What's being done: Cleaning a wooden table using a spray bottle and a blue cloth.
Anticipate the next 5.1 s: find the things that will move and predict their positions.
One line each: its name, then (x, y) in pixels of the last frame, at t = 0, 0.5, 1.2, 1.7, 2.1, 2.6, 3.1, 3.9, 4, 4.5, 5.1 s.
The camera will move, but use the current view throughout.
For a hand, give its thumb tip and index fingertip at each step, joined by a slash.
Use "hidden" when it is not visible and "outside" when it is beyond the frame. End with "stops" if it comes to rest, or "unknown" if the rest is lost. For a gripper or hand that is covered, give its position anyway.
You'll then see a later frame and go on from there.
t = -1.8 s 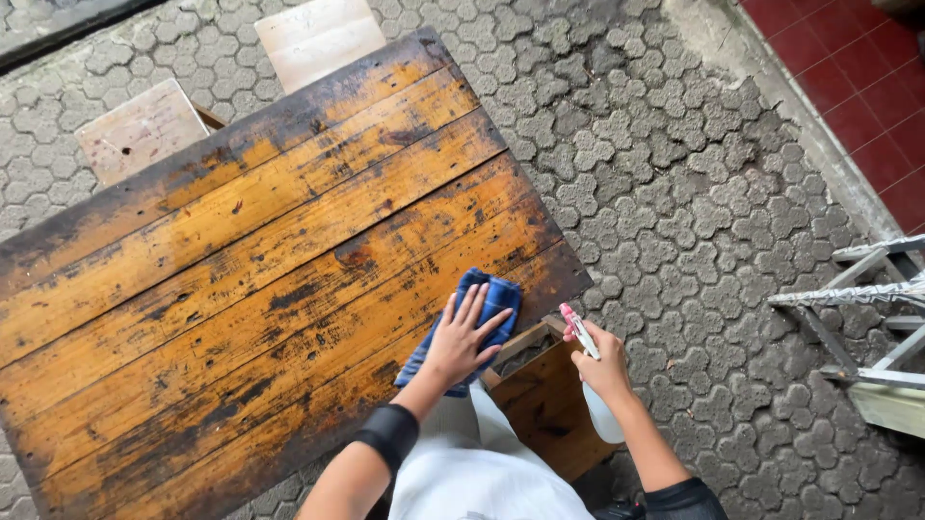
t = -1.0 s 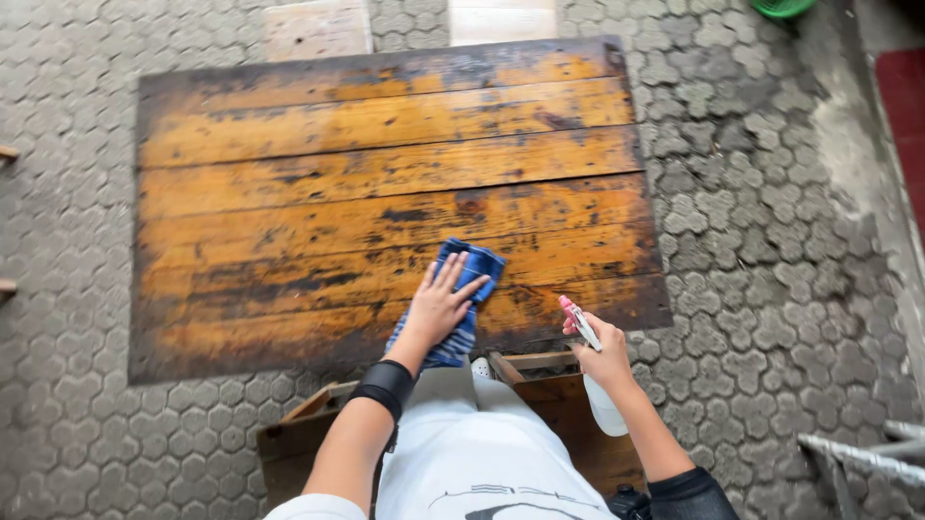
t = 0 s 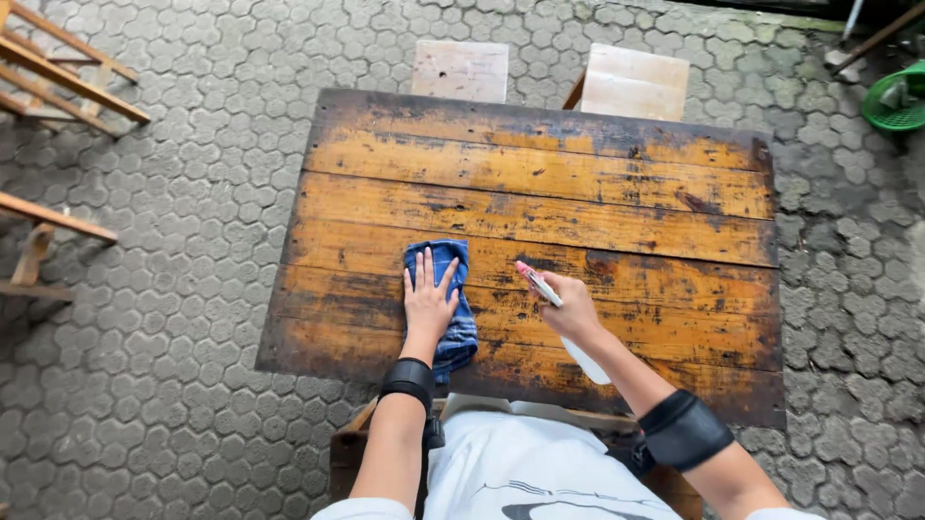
blue plaid cloth: (441, 308) (434, 290) (441, 217) (445, 192) (465, 176) (458, 188) (437, 202) (354, 324) (357, 325) (356, 311) (351, 270)
white spray bottle with pink nozzle: (565, 324) (547, 292) (520, 226) (507, 197) (506, 175) (499, 156) (494, 154) (466, 265) (465, 269) (465, 271) (440, 264)
left hand: (457, 290)/(455, 256) (453, 276)/(447, 239) (459, 201)/(449, 167) (472, 183)/(462, 144) (492, 164)/(485, 127) (480, 181)/(479, 144) (456, 194)/(453, 156) (371, 314)/(356, 281) (374, 306)/(355, 275) (376, 297)/(365, 263) (377, 266)/(368, 225)
right hand: (545, 303)/(530, 278) (528, 264)/(522, 257) (518, 215)/(517, 193) (508, 182)/(508, 160) (507, 162)/(506, 140) (498, 148)/(498, 128) (494, 141)/(494, 117) (465, 252)/(455, 226) (462, 257)/(453, 233) (462, 259)/(453, 232) (439, 248)/(434, 236)

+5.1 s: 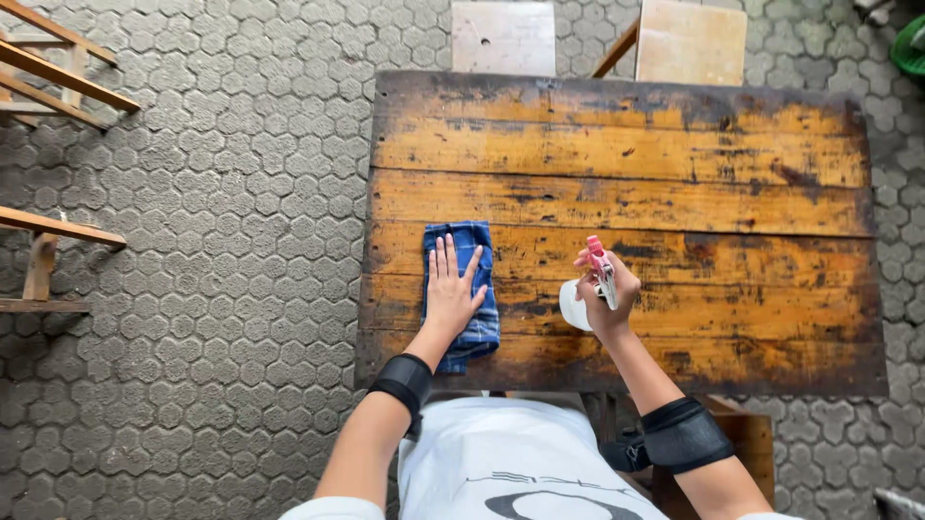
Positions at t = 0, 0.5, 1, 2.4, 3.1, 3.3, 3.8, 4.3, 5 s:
blue plaid cloth: (461, 293) (463, 309) (434, 321) (548, 347) (396, 302) (413, 297) (453, 278) (461, 264) (482, 161)
white spray bottle with pink nozzle: (590, 289) (580, 307) (636, 439) (650, 378) (599, 360) (595, 347) (597, 346) (553, 270) (536, 179)
left hand: (487, 286)/(477, 242) (495, 314)/(494, 263) (457, 331)/(456, 281) (560, 374)/(597, 345) (416, 307)/(404, 260) (436, 293)/(414, 250) (481, 287)/(469, 230) (492, 277)/(468, 222) (506, 153)/(489, 110)
right hand: (585, 270)/(580, 257) (576, 301)/(573, 271) (625, 433)/(609, 412) (623, 354)/(623, 339) (583, 347)/(571, 326) (583, 334)/(574, 316) (590, 338)/(575, 308) (551, 257)/(544, 231) (538, 165)/(541, 140)

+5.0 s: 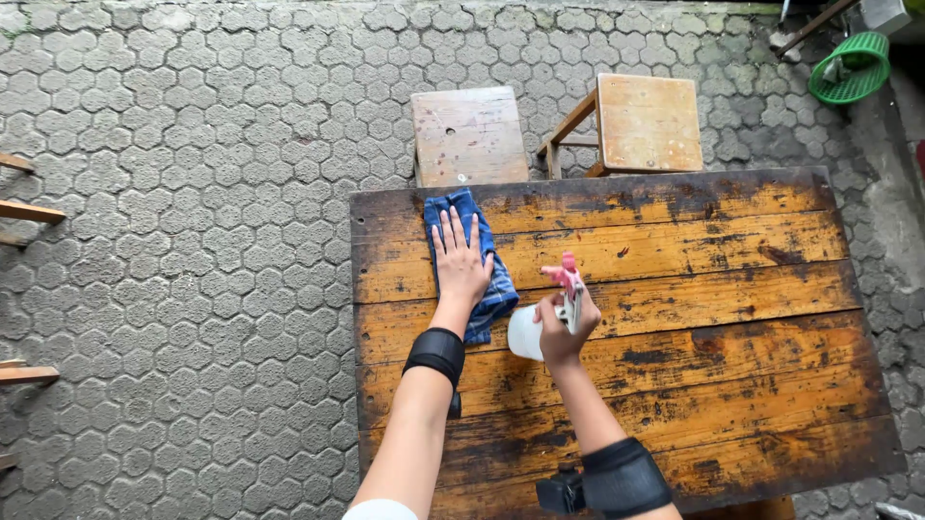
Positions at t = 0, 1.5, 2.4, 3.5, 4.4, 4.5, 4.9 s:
blue plaid cloth: (468, 264) (445, 238) (381, 496) (389, 500) (413, 338) (407, 303) (395, 234)
white spray bottle with pink nozzle: (546, 312) (529, 277) (531, 285) outside (494, 340) (482, 307) (470, 287)
left hand: (493, 254)/(471, 211) (456, 233)/(455, 190) (393, 506)/(397, 455) outside/(403, 474) (445, 327)/(421, 282) (437, 288)/(413, 247) (423, 217)/(397, 177)
right hand: (546, 295)/(546, 269) (532, 259)/(532, 235) (531, 264)/(531, 241) outside (492, 325)/(485, 301) (481, 292)/(477, 265) (468, 276)/(462, 249)

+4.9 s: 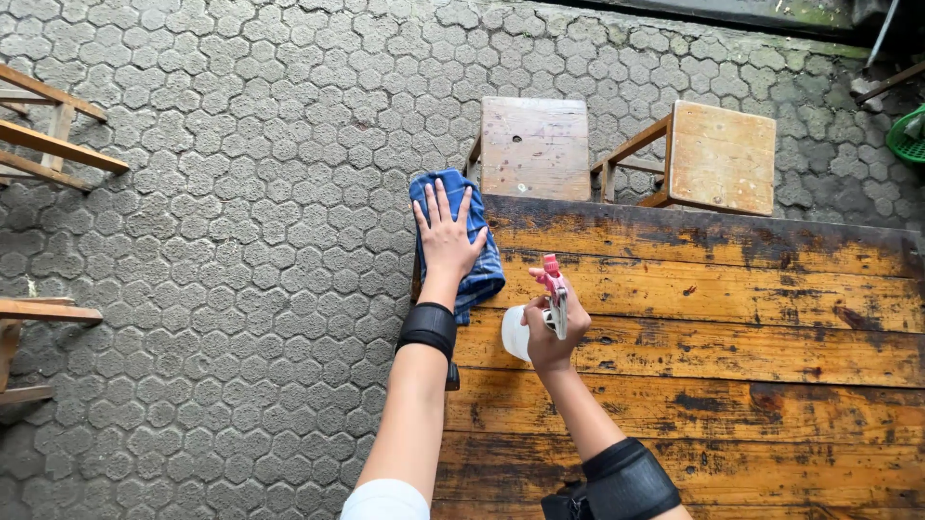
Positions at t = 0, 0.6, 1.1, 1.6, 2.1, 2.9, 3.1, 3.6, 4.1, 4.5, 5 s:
blue plaid cloth: (455, 243) (450, 329) (429, 489) outside outside outside outside outside (437, 464) outside (419, 398)
white spray bottle with pink nozzle: (536, 315) (530, 311) (539, 330) (543, 410) outside outside outside (599, 505) (588, 473) (573, 464) (523, 379)
left hand: (487, 230)/(467, 185) (479, 324)/(464, 274) (460, 486)/(444, 439) outside/(453, 489) outside (471, 516)/(479, 483) outside/(474, 496) (485, 514)/(479, 468) (469, 451)/(465, 410) outside/(458, 482) (448, 396)/(452, 352)
right hand: (535, 302)/(534, 273) (532, 294)/(531, 266) (539, 311)/(537, 284) (539, 391)/(535, 366) outside outside outside (593, 496)/(574, 463) (578, 460)/(568, 433) (570, 452)/(561, 428) (521, 364)/(512, 340)

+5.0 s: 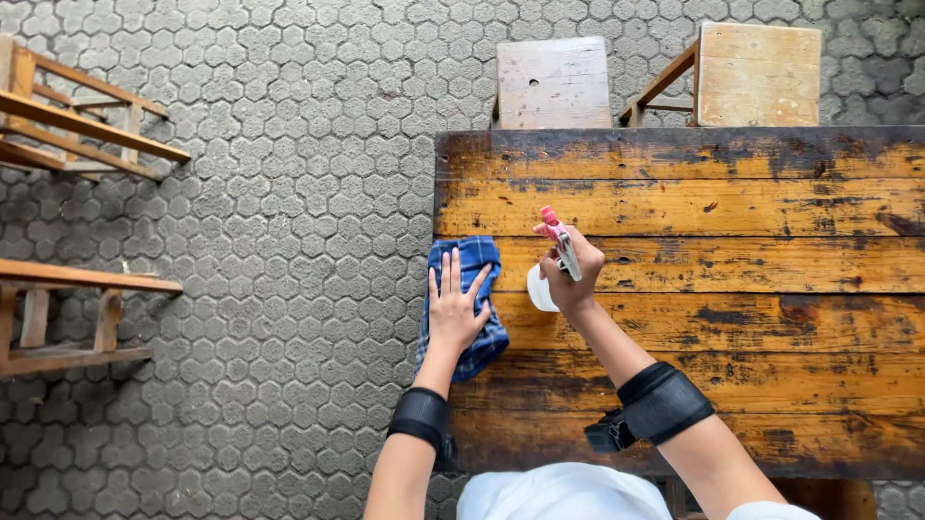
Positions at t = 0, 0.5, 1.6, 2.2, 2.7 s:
blue plaid cloth: (462, 306) (459, 222) (451, 351) (468, 433) (489, 402)
white spray bottle with pink nozzle: (554, 266) (517, 218) (525, 225) (565, 300) (591, 327)
left hand: (489, 305)/(489, 262) (484, 212)/(480, 174) (471, 362)/(468, 314) (488, 455)/(494, 406) (525, 407)/(538, 362)
right hand: (551, 253)/(540, 230) (520, 205)/(513, 180) (524, 211)/(518, 186) (563, 282)/(560, 258) (591, 312)/(585, 287)

